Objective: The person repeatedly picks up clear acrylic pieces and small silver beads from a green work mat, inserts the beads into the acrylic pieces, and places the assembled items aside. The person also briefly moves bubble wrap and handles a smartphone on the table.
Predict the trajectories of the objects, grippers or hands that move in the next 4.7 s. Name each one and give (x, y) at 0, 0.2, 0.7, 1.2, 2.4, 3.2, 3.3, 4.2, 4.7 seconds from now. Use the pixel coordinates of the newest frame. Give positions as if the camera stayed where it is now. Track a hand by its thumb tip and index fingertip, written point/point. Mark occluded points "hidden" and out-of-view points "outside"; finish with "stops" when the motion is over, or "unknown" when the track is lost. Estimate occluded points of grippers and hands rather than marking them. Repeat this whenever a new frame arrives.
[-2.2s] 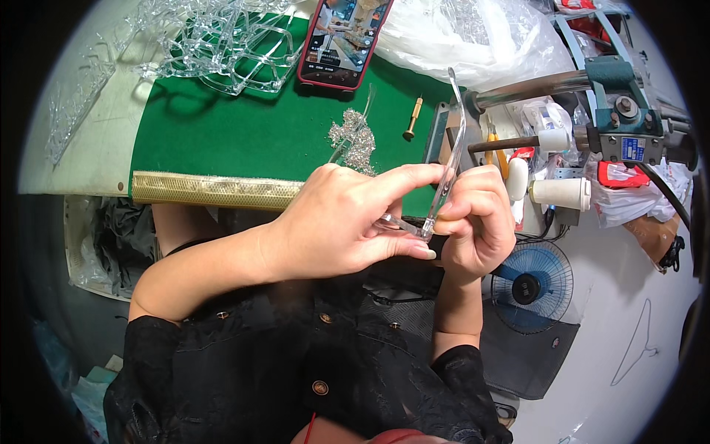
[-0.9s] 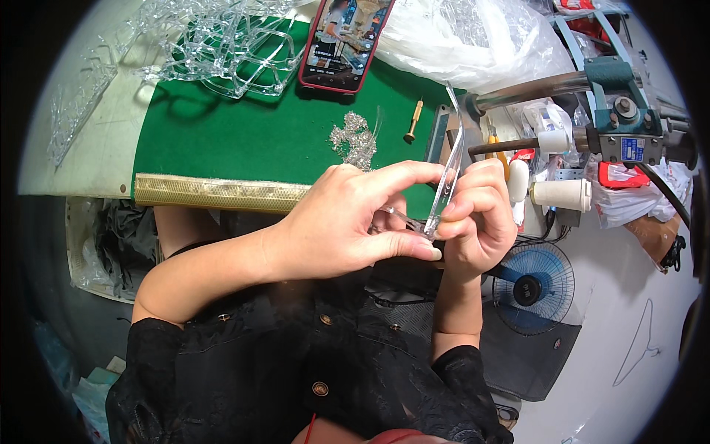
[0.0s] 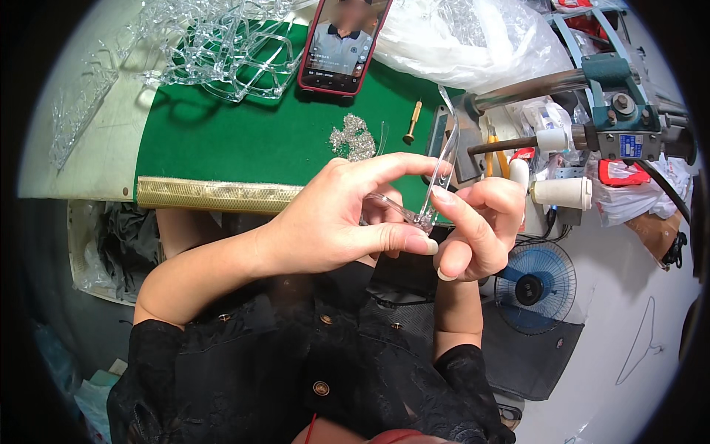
clear plastic eyeglass frame: (419, 206) (419, 207) (447, 181) (527, 148) (504, 144) (196, 187) (203, 194) (399, 213) (423, 222)
left hand: (415, 247)/(432, 173) (412, 248)/(433, 172) (435, 215)/(459, 143) (500, 168)/(505, 165) (481, 194)/(506, 145) (175, 159)/(218, 118) (235, 202)/(236, 106) (410, 263)/(415, 152) (432, 266)/(441, 167)
right hand: (432, 286)/(434, 193) (425, 279)/(436, 190) (461, 215)/(448, 170) (545, 162)/(538, 147) (543, 172)/(552, 158) (392, 190)/(394, 184) (390, 190)/(394, 183) (447, 193)/(445, 200) (433, 223)/(448, 213)

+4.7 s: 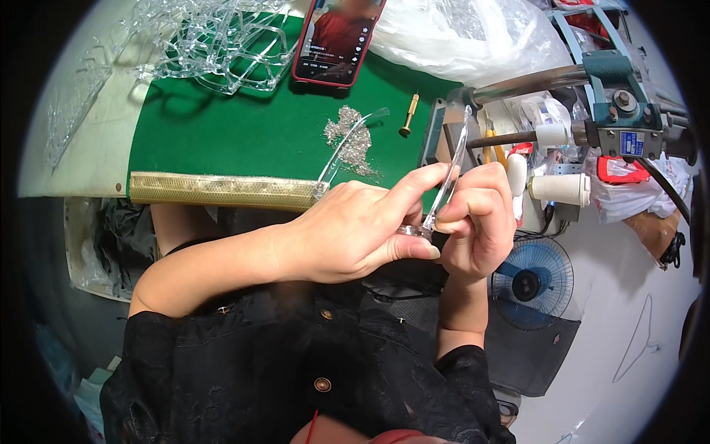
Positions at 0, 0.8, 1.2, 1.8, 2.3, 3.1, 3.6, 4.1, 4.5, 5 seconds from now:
clear plastic eyeglass frame: (419, 216) (418, 215) (420, 215) (422, 214) (479, 173) (531, 132) (531, 133) (35, 207) (41, 183) (62, 108)
left hand: (428, 262)/(438, 160) (430, 262)/(436, 162) (438, 261)/(441, 166) (437, 260)/(440, 159) (464, 202)/(477, 166) (513, 154)/(498, 146) (513, 158)/(500, 150) (34, 214)/(46, 202) (36, 186)/(50, 167) (106, 103)/(107, 103)
right hand: (429, 218)/(445, 208) (427, 213)/(445, 205) (427, 222)/(444, 205) (428, 220)/(447, 204) (496, 187)/(487, 171) (652, 206)/(657, 178) (665, 233)/(675, 208) (489, 184)/(500, 173) (471, 180)/(476, 175) (459, 188)/(463, 184)

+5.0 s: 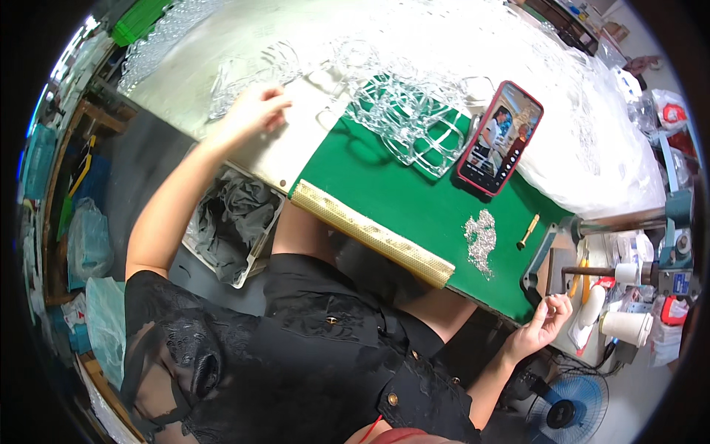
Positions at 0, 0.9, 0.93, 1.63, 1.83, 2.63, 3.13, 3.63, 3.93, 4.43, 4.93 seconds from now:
clear plastic eyeglass frame: hidden (412, 241) (412, 245) (497, 312) (513, 313) (513, 308) (514, 310) (521, 308) (562, 284) (618, 275) (623, 269)
left hand: (294, 105)/(294, 105) (419, 277)/(428, 207) (415, 285)/(429, 214) (476, 342)/(522, 281) (497, 339)/(539, 284) (501, 340)/(540, 282) (502, 339)/(537, 285) (508, 331)/(548, 276) (548, 309)/(579, 259) (591, 287)/(598, 288) (600, 282)/(603, 280)
right hand: (545, 303)/(550, 300) (486, 279)/(494, 279) (487, 279)/(494, 279) (521, 317)/(525, 314) (519, 319)/(530, 316) (520, 317)/(530, 311) (524, 317)/(531, 311) (541, 315)/(538, 305) (565, 309)/(570, 283) (620, 290)/(617, 286) unknown

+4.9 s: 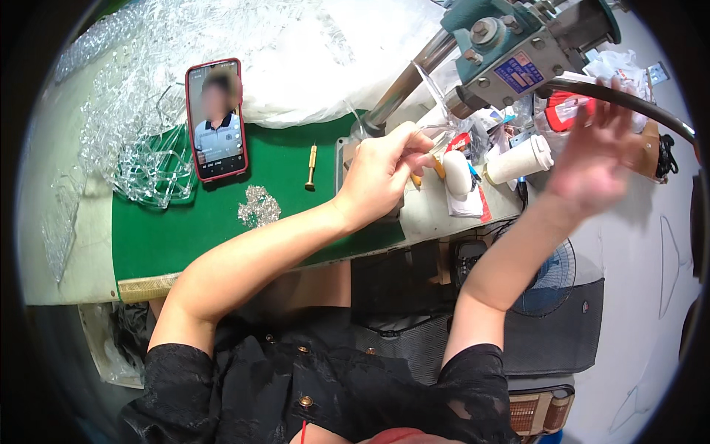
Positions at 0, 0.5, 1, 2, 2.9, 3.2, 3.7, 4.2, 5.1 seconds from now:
clear plastic eyeglass frame: (438, 122) (418, 140) (164, 285) (251, 265) (227, 251) (233, 252) (222, 248) (213, 255) (212, 253)
black press lever handle: (621, 99) (611, 87) (505, 99) stops
left hand: (419, 155)/(422, 150) (402, 171)/(407, 147) (120, 238)/(83, 211) (259, 301)/(252, 209) (230, 283)/(229, 194) (236, 283)/(239, 198) (222, 277)/(224, 189) (213, 284)/(217, 196) (211, 283)/(214, 197)
right hand: (628, 135)/(613, 90) (606, 125)/(613, 101) (313, 240)/(311, 234) (315, 224)/(319, 223) (309, 237)/(315, 233) (309, 233)/(315, 231) (297, 237)/(303, 232) (306, 230)/(311, 228) (302, 238)/(303, 235)

